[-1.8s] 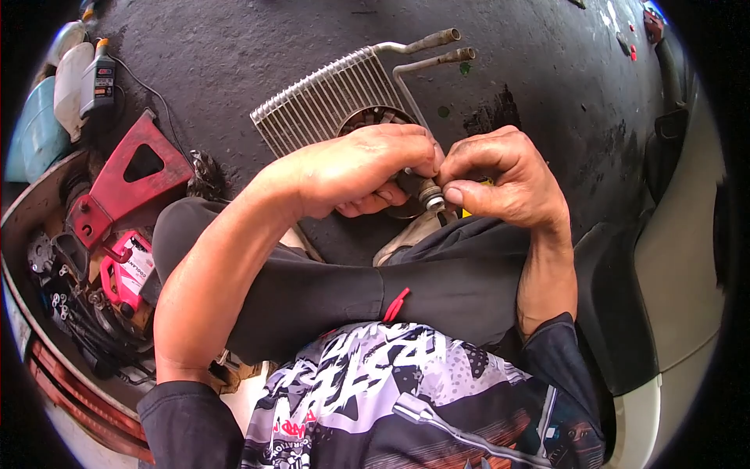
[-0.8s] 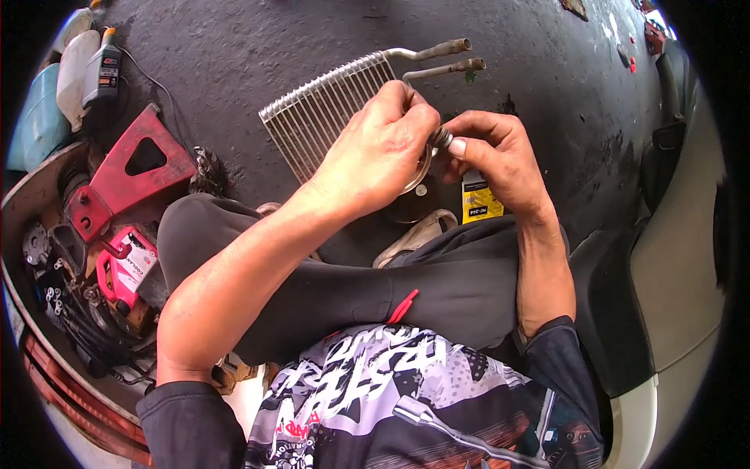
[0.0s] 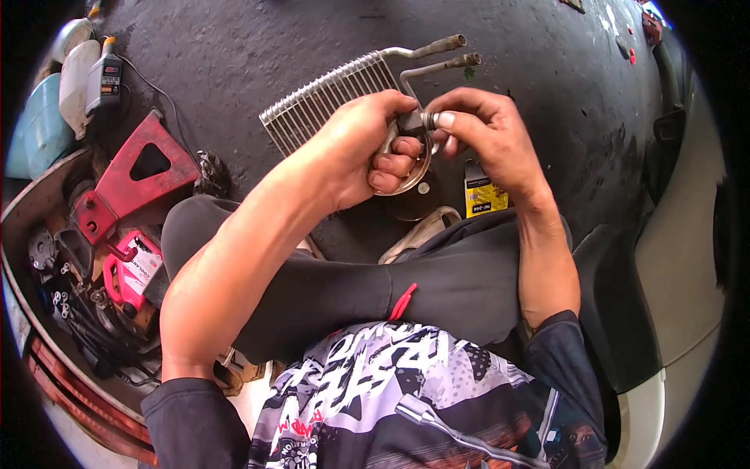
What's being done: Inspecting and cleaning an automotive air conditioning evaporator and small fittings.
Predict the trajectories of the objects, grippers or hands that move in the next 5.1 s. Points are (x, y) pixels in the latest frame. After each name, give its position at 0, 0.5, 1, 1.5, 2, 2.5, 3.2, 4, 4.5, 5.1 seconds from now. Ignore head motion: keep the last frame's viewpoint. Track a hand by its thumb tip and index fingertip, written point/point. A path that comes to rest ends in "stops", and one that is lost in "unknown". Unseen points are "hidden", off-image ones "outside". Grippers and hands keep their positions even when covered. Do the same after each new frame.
bent metal pipe fitting with nut: (412, 122) (424, 119) (416, 126) (417, 130) (419, 127) (428, 142) (431, 132) (530, 41) (492, 36) (486, 41)
left hand: (409, 103)/(414, 128) (415, 99)/(440, 138) (417, 102)/(436, 139) (422, 106)/(443, 152) (423, 103)/(440, 153) (428, 106)/(442, 177) (432, 105)/(448, 130) (429, 154)/(410, 139) (448, 36)/(446, 19) (488, 15)/(500, 32)
right hand: (443, 119)/(430, 117) (447, 114)/(433, 92) (444, 107)/(426, 97) (440, 110)/(425, 104) (445, 108)/(428, 100) (460, 116)/(441, 116) (449, 105)/(427, 88) (529, 28)/(507, 16) (486, 46)/(476, 27) (495, 43)/(472, 22)

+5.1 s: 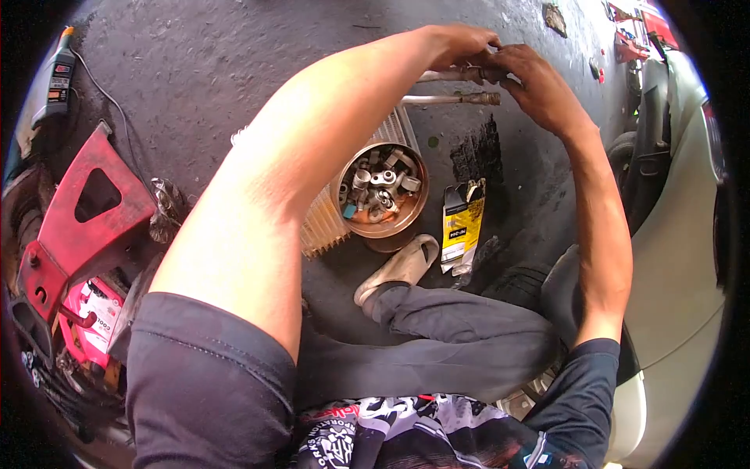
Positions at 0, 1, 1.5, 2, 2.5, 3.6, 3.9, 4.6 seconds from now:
bent metal pipe fitting with nut: (493, 73) (506, 72) (504, 70) (509, 67) (509, 69) (505, 65) (509, 66) (511, 70)
left hand: (497, 45)/(503, 63) (517, 65)/(517, 72) (512, 61)/(514, 70) (519, 49)/(522, 57) (517, 53)/(520, 58) (513, 47)/(514, 54) (519, 52)/(516, 58) (527, 55)/(517, 51)
right hand: (508, 79)/(490, 54) (514, 80)/(514, 55) (499, 77)/(498, 78) (494, 75)/(497, 72) (491, 74)/(497, 82) (492, 63)/(490, 70) (491, 68)/(496, 80) (491, 69)/(490, 81)

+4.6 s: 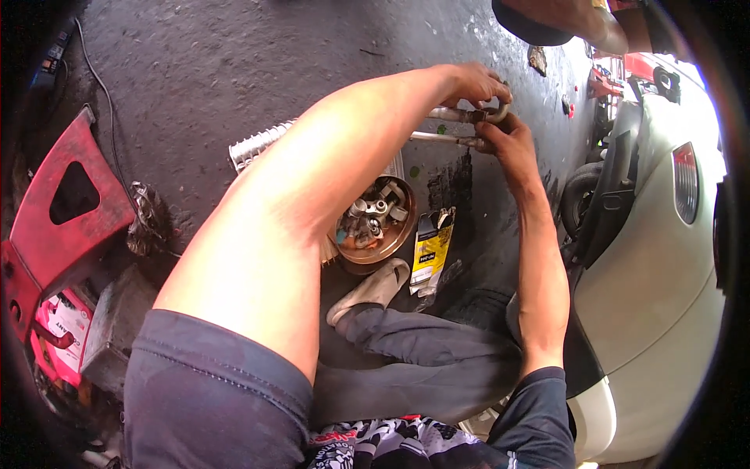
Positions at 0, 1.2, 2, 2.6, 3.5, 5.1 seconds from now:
left hand: (517, 103)/(505, 95) (514, 102)/(498, 88) (516, 102)/(504, 97) (510, 99)/(500, 95) (511, 102)/(503, 99) (428, 78)/(417, 68)

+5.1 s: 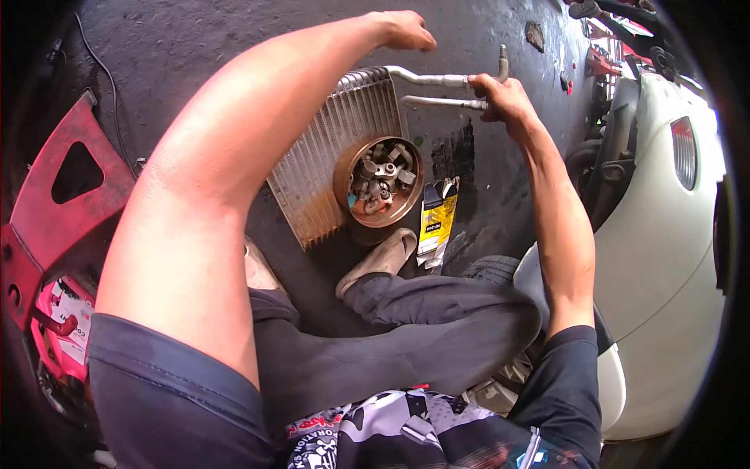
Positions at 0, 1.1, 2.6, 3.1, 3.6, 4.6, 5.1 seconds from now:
bent metal pipe fitting with nut: (503, 68) (484, 68) (520, 64) (521, 89) (573, 106) (590, 56) (576, 54)
aluminium AC evaporator core: (332, 150) (309, 136) (333, 123) (328, 137) (331, 148) (336, 129) (333, 129)
round metal tin of small fittings: (379, 182) (379, 182) (276, 195) (183, 131) (200, 152) stops
left hand: (431, 47)/(418, 38) (253, 143)/(218, 113) (225, 203)/(232, 151) (165, 169)/(153, 149) (395, 225)/(411, 159) (409, 206)/(415, 115) (409, 208)/(416, 117)
right hand: (472, 75)/(474, 89) (453, 88)/(444, 64) (491, 61)/(483, 63) (481, 84)/(480, 83) (523, 96)/(518, 112) (554, 120)/(528, 118) (521, 79)/(516, 96)

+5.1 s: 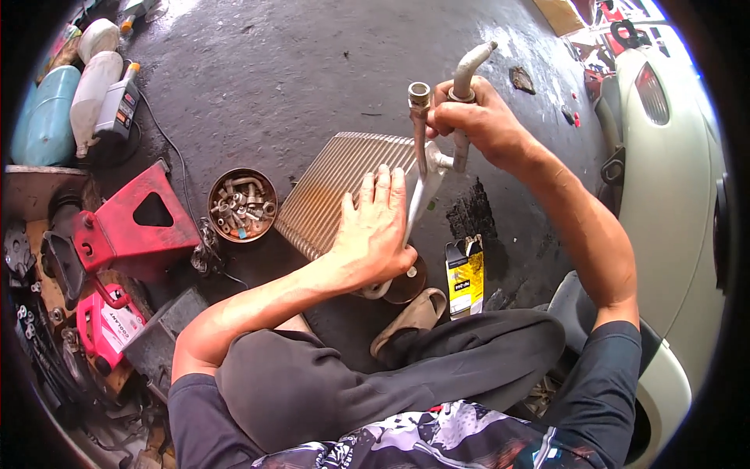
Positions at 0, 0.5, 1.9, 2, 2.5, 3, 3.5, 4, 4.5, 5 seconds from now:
bent metal pipe fitting with nut: (465, 70) (467, 82) (453, 73) (456, 77) (464, 72) (459, 74) (474, 75) (461, 73) (450, 65) (454, 68)
aluminium AC evaporator core: (346, 197) (367, 209) (343, 208) (343, 207) (346, 205) (348, 205) (352, 208) (349, 208) (342, 208) (349, 204)
left hand: (404, 246)/(393, 171) (512, 68)/(465, 73) (486, 46)/(465, 61) (485, 51)/(466, 60) (471, 56)/(465, 49) (472, 61)/(469, 54) (488, 65)/(501, 61) (480, 54)/(472, 55) (479, 38)/(472, 48) (483, 32)/(470, 42)
right hand: (432, 112)/(440, 126) (473, 97)/(437, 103) (431, 98)/(423, 101) (438, 118)/(420, 113) (441, 86)/(443, 88) (437, 108)/(427, 98) (442, 97)/(437, 90) (434, 103)/(428, 98) (425, 83)/(421, 70) (426, 85)/(423, 78)

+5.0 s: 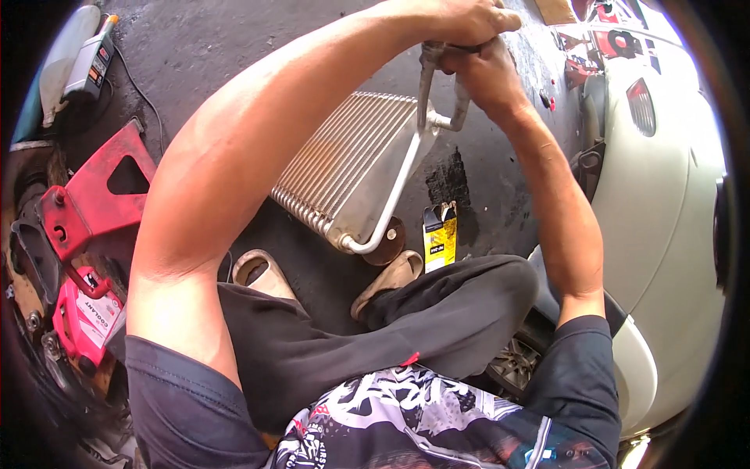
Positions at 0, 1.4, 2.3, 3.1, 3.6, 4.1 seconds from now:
bent metal pipe fitting with nut: (471, 46) hidden (488, 46) (469, 35) (478, 38) (469, 36)
left hand: (510, 22)/(490, 25) (521, 8)/(501, 20) (513, 21)/(497, 30) (500, 16)/(493, 23) (503, 9)/(492, 20) (495, 15)/(495, 22)
right hand: (441, 57)/(435, 49) (452, 29)/(445, 38) (456, 57)/(445, 48) (447, 67)/(430, 65) (456, 45)/(452, 42) (446, 64)/(425, 62)

